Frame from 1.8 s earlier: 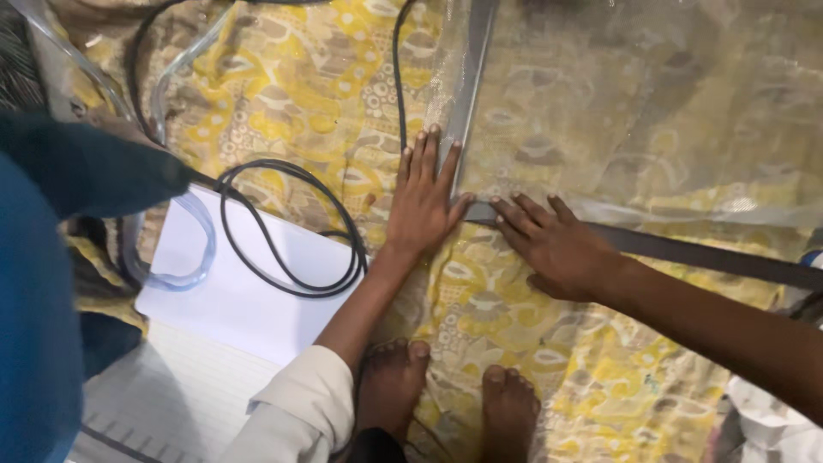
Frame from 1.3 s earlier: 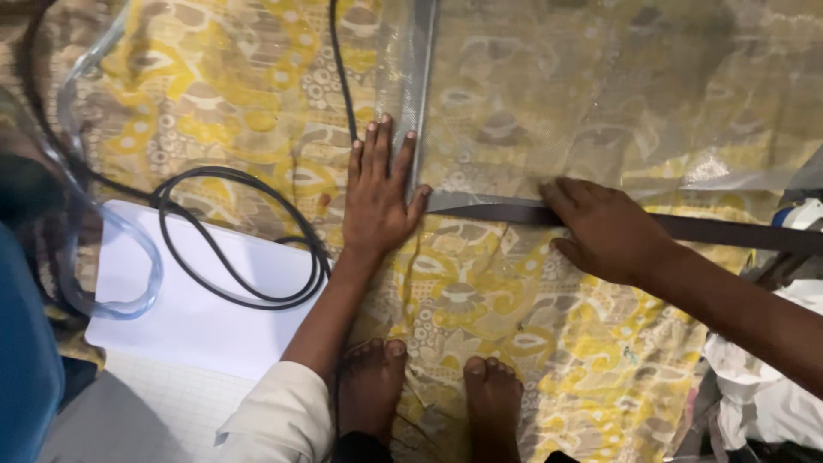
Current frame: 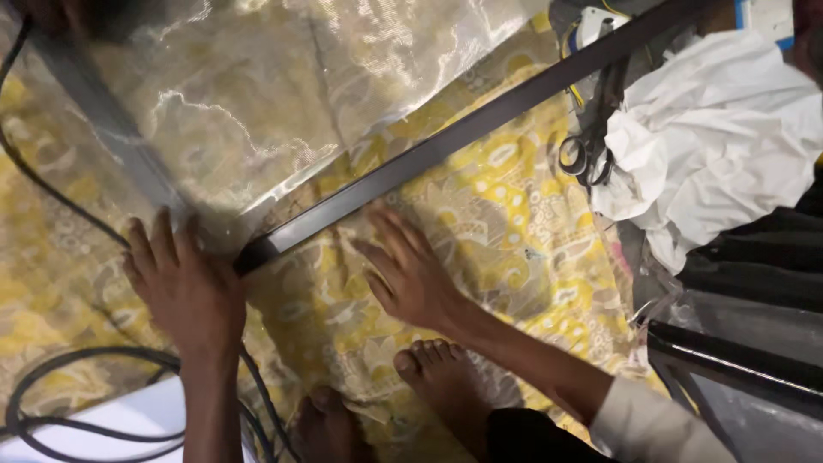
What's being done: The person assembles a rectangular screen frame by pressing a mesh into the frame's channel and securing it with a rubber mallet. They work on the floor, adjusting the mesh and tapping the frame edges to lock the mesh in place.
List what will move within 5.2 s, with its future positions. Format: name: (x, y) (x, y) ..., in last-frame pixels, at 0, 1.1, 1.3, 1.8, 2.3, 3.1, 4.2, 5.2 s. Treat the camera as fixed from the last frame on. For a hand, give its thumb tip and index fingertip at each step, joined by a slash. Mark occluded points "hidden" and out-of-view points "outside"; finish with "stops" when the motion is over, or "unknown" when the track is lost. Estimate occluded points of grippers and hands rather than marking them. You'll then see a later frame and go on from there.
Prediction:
translucent mesh sheet: (283, 84) (334, 121) (320, 139) (302, 157) (288, 171) (272, 186) (257, 203) outside
left hand: (221, 253)/(189, 218) (293, 266)/(265, 228) (292, 267)/(259, 230) (293, 268)/(260, 231) (296, 266)/(261, 230) (295, 266)/(259, 230) (296, 267)/(259, 233) (298, 279)/(261, 244)
right hand: (369, 272)/(359, 241) (300, 200)/(298, 202) (300, 208)/(308, 189) (311, 201)/(303, 190) (322, 193)/(315, 179) (321, 191)/(306, 179) (352, 188)/(351, 158) (390, 211)/(393, 179)

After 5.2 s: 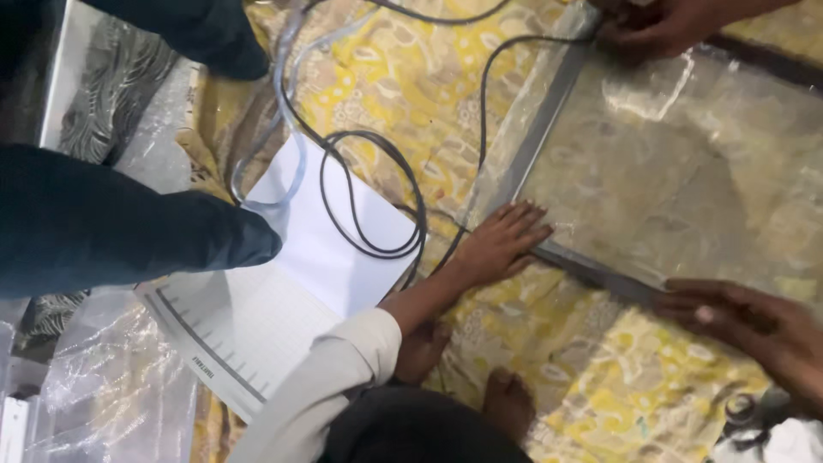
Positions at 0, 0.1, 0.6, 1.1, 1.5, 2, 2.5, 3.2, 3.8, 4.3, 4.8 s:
left hand: (530, 266)/(550, 232) (515, 269)/(550, 227) (457, 258)/(473, 237) (503, 387)/(504, 371) (444, 354)/(451, 338) (444, 352)/(448, 341) (434, 350)/(441, 337) (472, 216)/(477, 208) (583, 156)/(576, 104) (545, 191)/(542, 142) (545, 193)/(537, 151)
right hand: (686, 313)/(677, 296) (686, 292)/(691, 264) (556, 216)/(571, 149) (549, 267)/(535, 214) (557, 278)/(527, 222) (562, 272)/(533, 216) (553, 260)/(542, 230) (549, 265)/(536, 224) (554, 266)/(538, 218) stops

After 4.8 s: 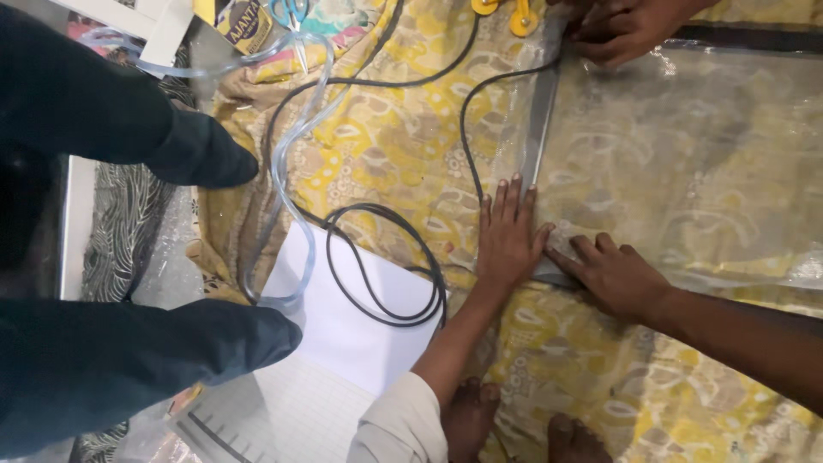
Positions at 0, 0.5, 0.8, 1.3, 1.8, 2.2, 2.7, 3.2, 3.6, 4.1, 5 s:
left hand: (552, 227)/(532, 187) (545, 226)/(534, 195) (544, 225)/(534, 194) (543, 225)/(535, 195) (544, 226)/(534, 195) (543, 226)/(534, 196) (543, 226)/(534, 196) (536, 227)/(533, 196) (541, 233)/(533, 194) (541, 227)/(531, 221) (524, 213)/(516, 192)

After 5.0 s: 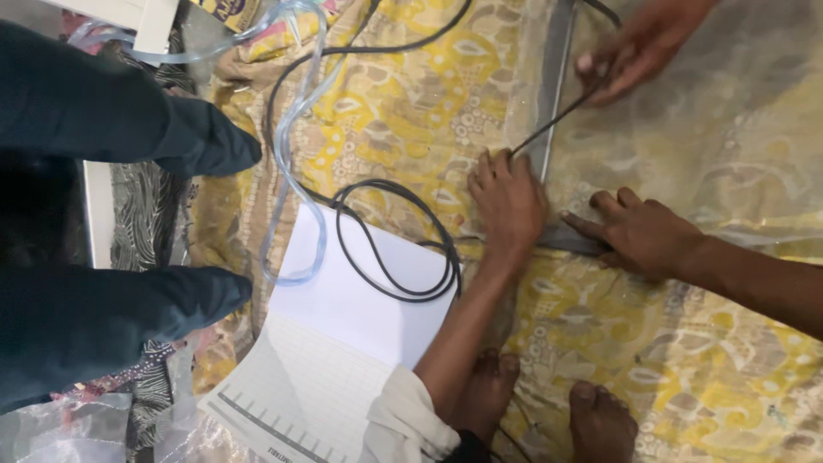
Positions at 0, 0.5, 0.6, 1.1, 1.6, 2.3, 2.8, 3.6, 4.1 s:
left hand: (533, 176)/(523, 153) (561, 223)/(526, 182) (582, 243)/(563, 210) (575, 201)/(549, 155) (557, 212)/(538, 166) (559, 213)/(542, 169) (553, 211)/(540, 175) (545, 212)/(528, 176) (509, 213)/(521, 181)
right hand: (603, 265)/(564, 214) (611, 261)/(571, 216) (606, 262)/(571, 214) (614, 261)/(580, 217) (601, 347)/(628, 330) (635, 229)/(641, 160) (622, 258)/(592, 220) (623, 263)/(589, 218) (617, 264)/(584, 220)

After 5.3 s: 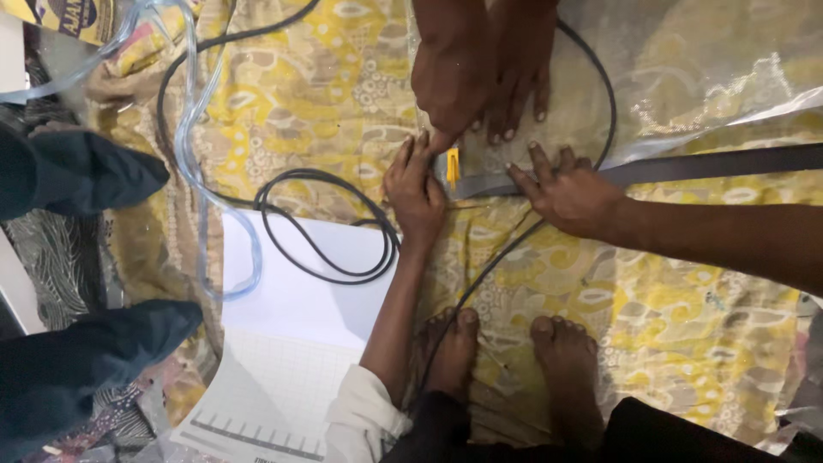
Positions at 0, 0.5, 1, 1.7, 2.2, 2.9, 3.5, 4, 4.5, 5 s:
black rubber spline cord: (392, 238) (392, 238) (392, 238) (392, 238) (392, 238) (392, 238) (389, 239) (395, 240) (396, 239) (380, 227)
left hand: (428, 178)/(431, 141) (429, 177)/(434, 141) (435, 169)/(434, 138) (482, 223)/(492, 184) (481, 221)/(484, 183) (492, 226)/(483, 186) (481, 219)/(483, 192) (483, 217)/(488, 178) (481, 204)/(477, 175) (439, 135)/(447, 134)
right hand: (545, 198)/(514, 162) (547, 196)/(516, 162) (548, 195)/(515, 159) (538, 199)/(521, 163) (508, 212)/(515, 177) (486, 223)/(495, 202) (449, 41)/(463, 43) (474, 41)/(480, 43) (464, 31)/(474, 26) (459, 110)/(464, 78)

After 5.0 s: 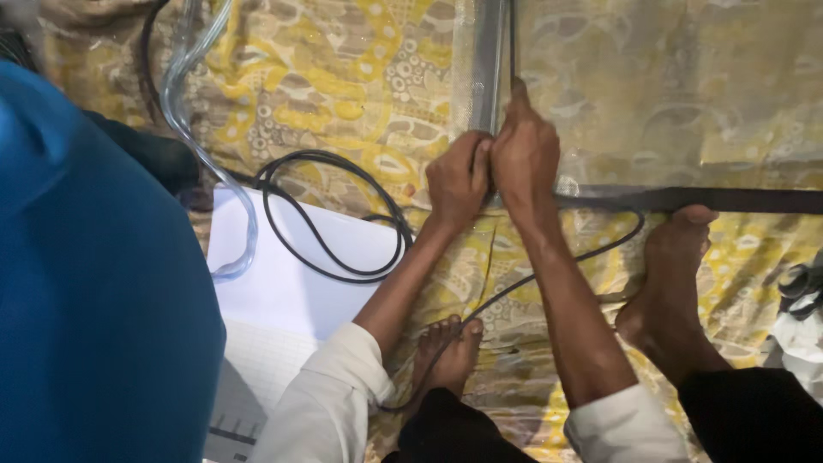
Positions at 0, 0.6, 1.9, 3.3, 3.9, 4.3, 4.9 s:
left hand: (484, 141)/(489, 140) (494, 142)/(491, 126) (479, 249)/(479, 230) (491, 235)/(487, 206) (492, 236)/(489, 206) (492, 236)/(489, 209) (492, 250)/(489, 237)
right hand: (505, 115)/(516, 80) (512, 212)/(515, 177) (482, 254)/(499, 215) (483, 254)/(497, 251) stops

